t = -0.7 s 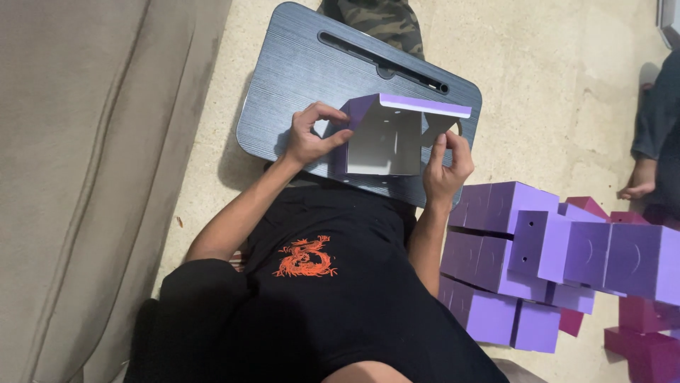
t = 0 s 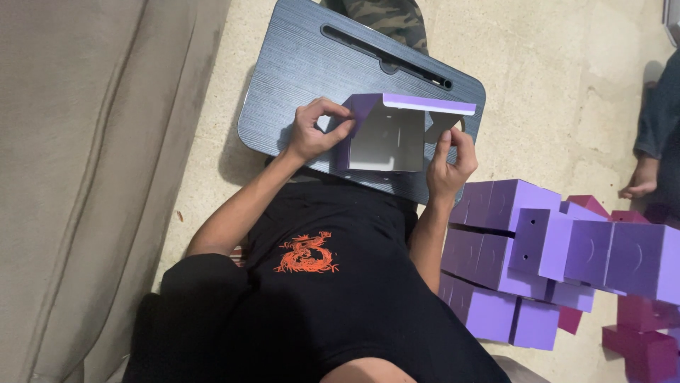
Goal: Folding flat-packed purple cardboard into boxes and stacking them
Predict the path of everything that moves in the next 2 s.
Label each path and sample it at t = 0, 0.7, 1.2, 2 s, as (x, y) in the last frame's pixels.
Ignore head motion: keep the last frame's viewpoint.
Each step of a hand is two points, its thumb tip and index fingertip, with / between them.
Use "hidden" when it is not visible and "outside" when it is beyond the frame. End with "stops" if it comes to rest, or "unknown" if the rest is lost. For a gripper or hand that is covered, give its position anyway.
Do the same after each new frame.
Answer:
left hand: (353, 123)/(347, 116) (355, 119)/(345, 119) (357, 132)/(360, 101) (369, 174)/(376, 135)
right hand: (449, 133)/(444, 127) (443, 140)/(454, 126) (438, 165)/(479, 130) (426, 163)/(432, 154)

